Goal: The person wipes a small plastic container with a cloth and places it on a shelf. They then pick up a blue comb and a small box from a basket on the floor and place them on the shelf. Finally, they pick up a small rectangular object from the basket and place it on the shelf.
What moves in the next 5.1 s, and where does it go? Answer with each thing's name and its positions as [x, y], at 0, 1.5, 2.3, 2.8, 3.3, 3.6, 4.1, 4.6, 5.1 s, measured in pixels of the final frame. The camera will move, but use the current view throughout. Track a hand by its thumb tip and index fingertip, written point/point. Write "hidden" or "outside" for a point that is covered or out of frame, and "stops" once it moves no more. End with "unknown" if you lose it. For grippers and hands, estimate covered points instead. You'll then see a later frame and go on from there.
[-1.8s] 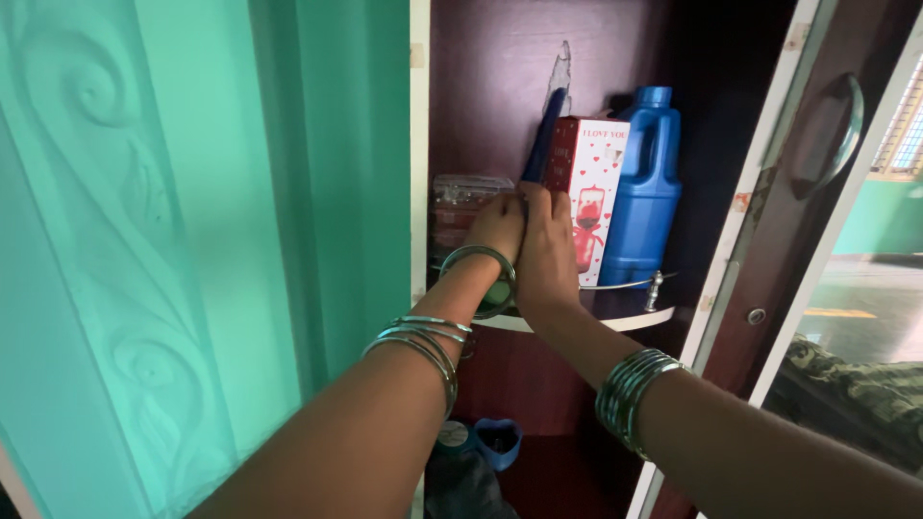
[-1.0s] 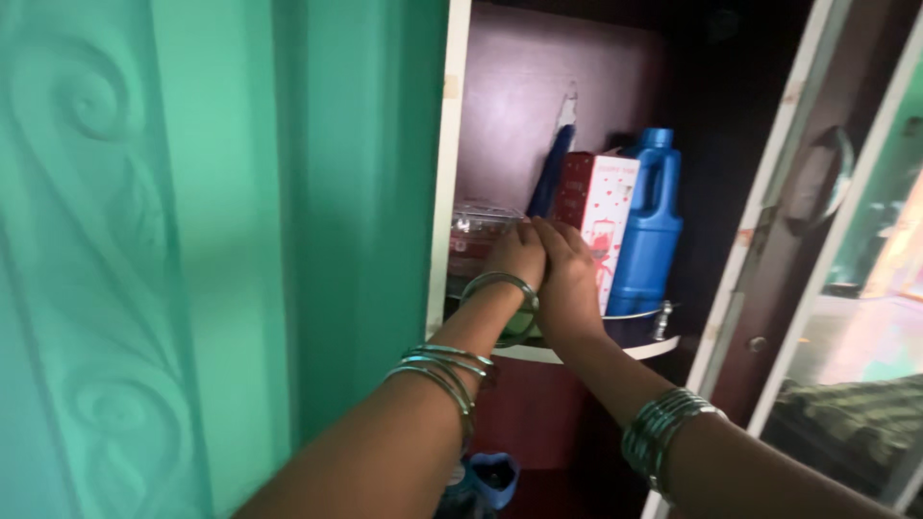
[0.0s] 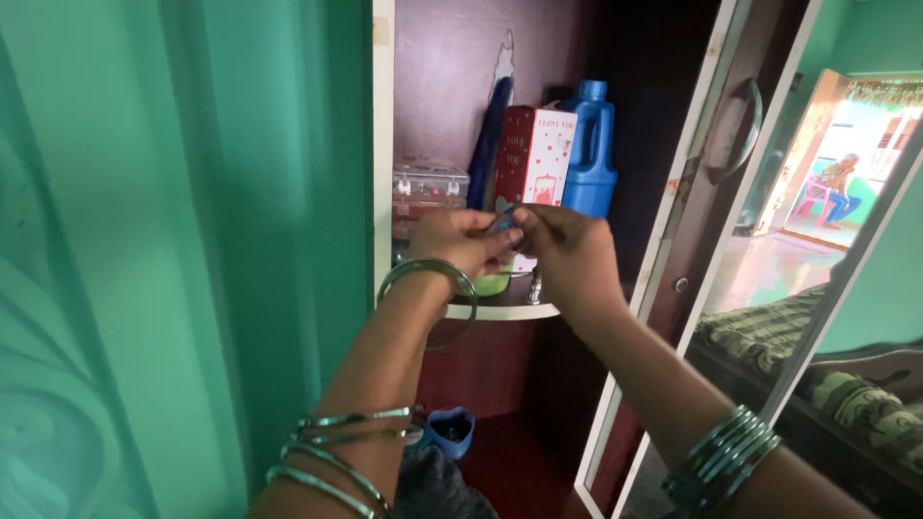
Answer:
small clear plastic jar with blue lid: [502, 225] [491, 245] [469, 237] [468, 224] [476, 217] [484, 227] [496, 242] [474, 260] [509, 264]
left hand: [519, 234]/[513, 230] [500, 242]/[496, 233] [410, 150]/[492, 216] [413, 160]/[474, 205] [408, 148]/[501, 214] [437, 152]/[507, 222] [418, 193]/[494, 243] [390, 223]/[468, 250] [419, 135]/[411, 130]
right hand: [519, 216]/[515, 215] [522, 226]/[511, 225] [500, 222]/[493, 227] [490, 210]/[467, 219] [496, 213]/[474, 202] [512, 230]/[496, 212] [517, 252]/[505, 225] [501, 276]/[495, 245] [527, 258]/[503, 239]

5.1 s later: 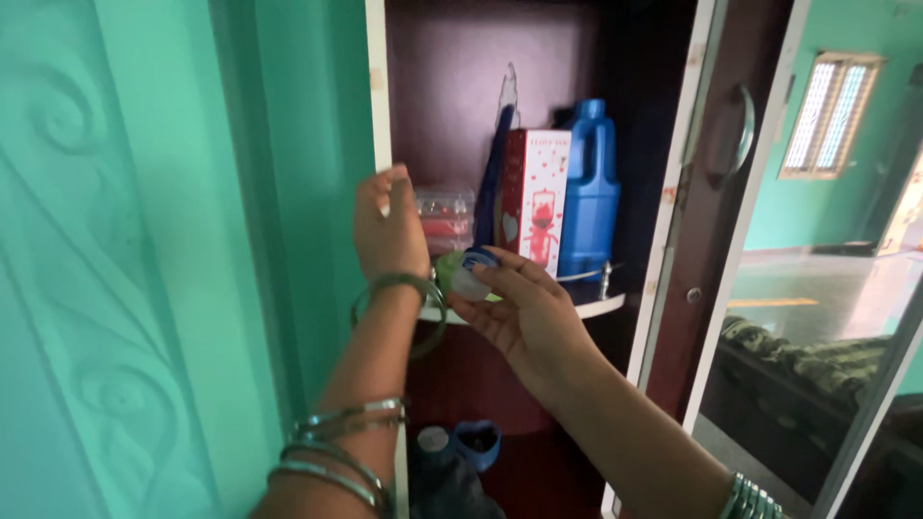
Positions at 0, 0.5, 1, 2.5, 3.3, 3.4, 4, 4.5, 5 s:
small clear plastic jar with blue lid: [475, 274] [439, 148] [452, 4] outside hidden hidden hidden hidden hidden
left hand: [402, 171]/[400, 166] outside outside outside outside outside outside outside outside
right hand: [487, 268]/[473, 253] [467, 132]/[451, 122] [434, 12]/outside outside outside outside outside outside outside

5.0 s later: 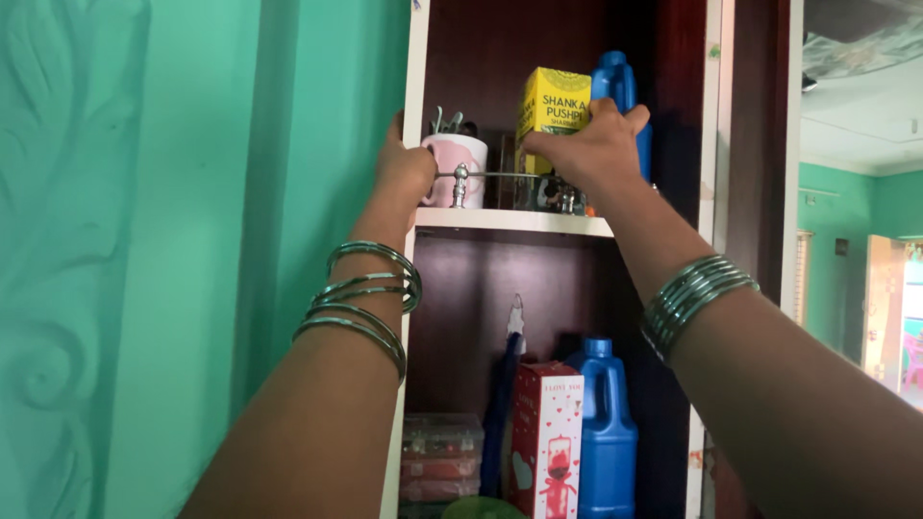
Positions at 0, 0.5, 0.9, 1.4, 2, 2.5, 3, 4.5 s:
small clear plastic jar with blue lid: hidden hidden hidden [477, 96] [467, 93] [463, 78] [460, 82] [440, 104]
left hand: [422, 160]/[406, 111] [426, 159]/[408, 108] [423, 153]/[409, 101] [430, 140]/[408, 97] [422, 148]/[399, 91] [418, 157]/[399, 100] stops
right hand: [525, 150]/[593, 117] [507, 150]/[570, 145] [615, 93]/[632, 34] [468, 121]/[473, 78] [473, 110]/[476, 75] [465, 92]/[483, 61] [461, 97]/[481, 77] [441, 110]/[440, 107]

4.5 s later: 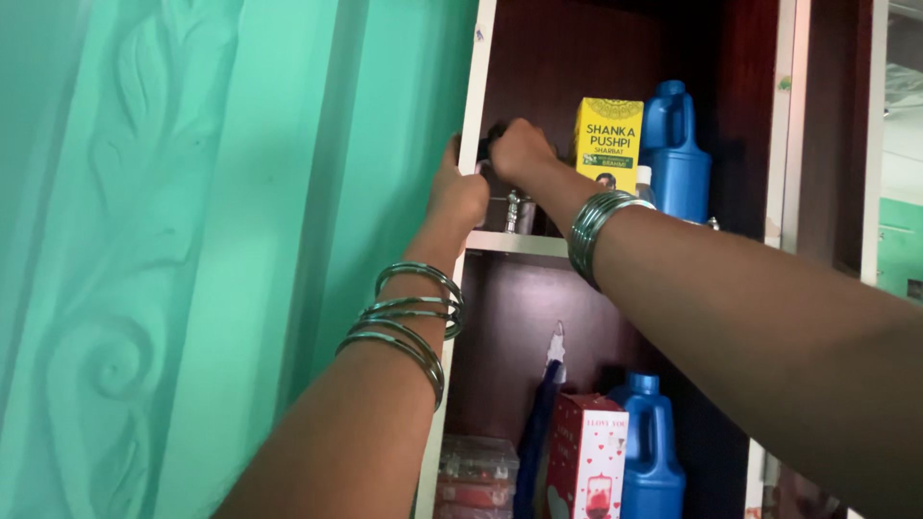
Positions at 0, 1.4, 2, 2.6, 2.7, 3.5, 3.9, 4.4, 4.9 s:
left hand: [471, 188]/[456, 133] [486, 179]/[458, 168] [502, 267]/[467, 208] [483, 308]/[459, 242] [485, 321]/[466, 253] [454, 463]/[446, 397] [470, 501]/[462, 422] outside/[553, 491] outside
right hand: [496, 142]/[495, 140] [496, 138]/[497, 118] [498, 206]/[511, 182] [494, 279]/[510, 243] [495, 296]/[507, 253] [469, 470]/[495, 404] outside/[538, 450] outside outside

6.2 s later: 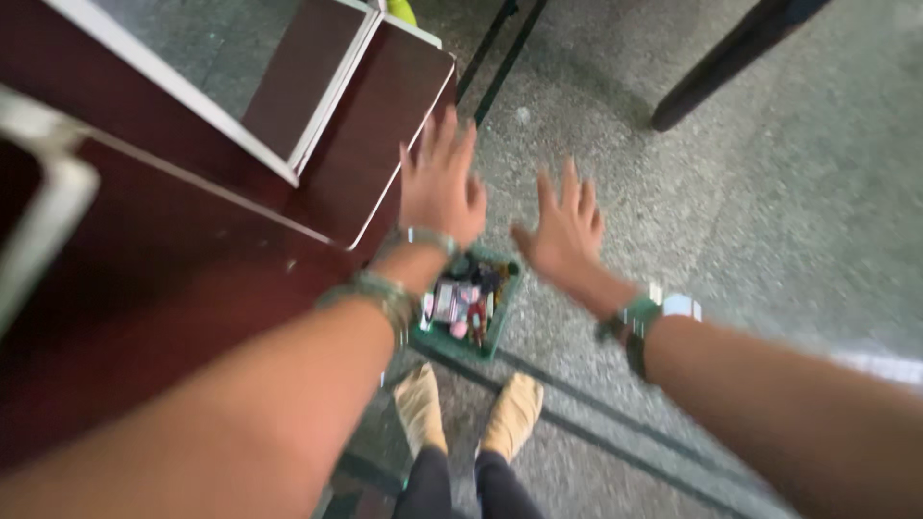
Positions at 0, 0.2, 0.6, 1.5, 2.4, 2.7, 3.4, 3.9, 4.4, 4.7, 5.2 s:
small clear rectangular case: [464, 294] [464, 294] [464, 294] [469, 273] [462, 258] [461, 266] [451, 271] [444, 268] [447, 266] [447, 264] [454, 262]
left hand: [473, 182]/[469, 123] [472, 247]/[478, 196] [453, 262]/[454, 224] [462, 278]/[461, 255] [474, 258]/[467, 254] [466, 259]/[458, 255] [444, 256]/[446, 261] [433, 255]/[436, 256] [437, 252]/[438, 256] [439, 250]/[440, 253] [446, 246]/[445, 251]
right hand: [512, 231]/[545, 167] [501, 281]/[525, 225] [484, 304]/[486, 261] [467, 297]/[473, 287] [477, 263]/[466, 261] [482, 268]/[473, 266] [480, 313]/[475, 317] [476, 331]/[475, 337] [463, 324]/[465, 324] [463, 325]/[462, 324] [463, 298]/[462, 291]

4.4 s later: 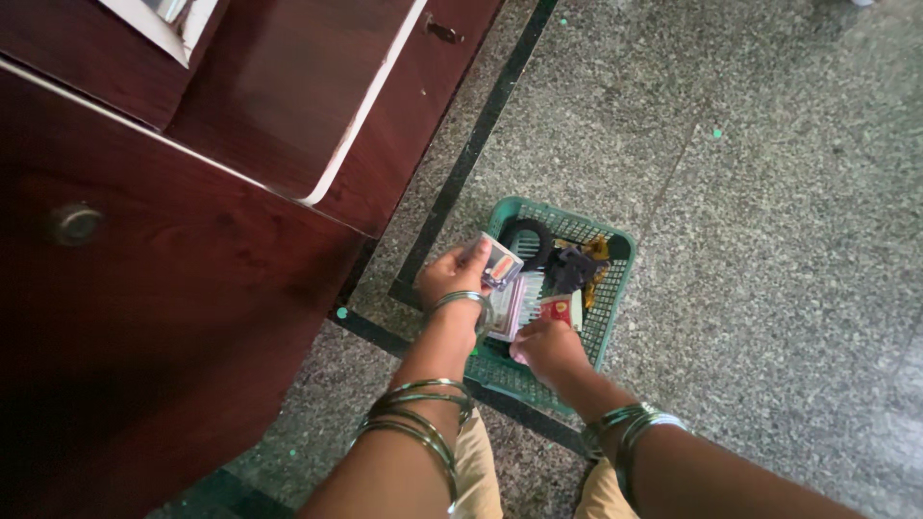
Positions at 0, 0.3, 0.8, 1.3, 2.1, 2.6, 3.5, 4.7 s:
small clear rectangular case: [498, 264] [500, 262] [512, 259] [517, 232] [532, 86] hidden hidden hidden
left hand: [485, 241]/[483, 247] [489, 240]/[489, 244] [501, 233]/[496, 240] [497, 200]/[499, 203] [487, 52]/[472, 31] unknown
right hand: [516, 351]/[519, 351] [518, 354]/[517, 352] [524, 317]/[520, 303] [531, 227]/[539, 206] outside/[549, 0] unknown

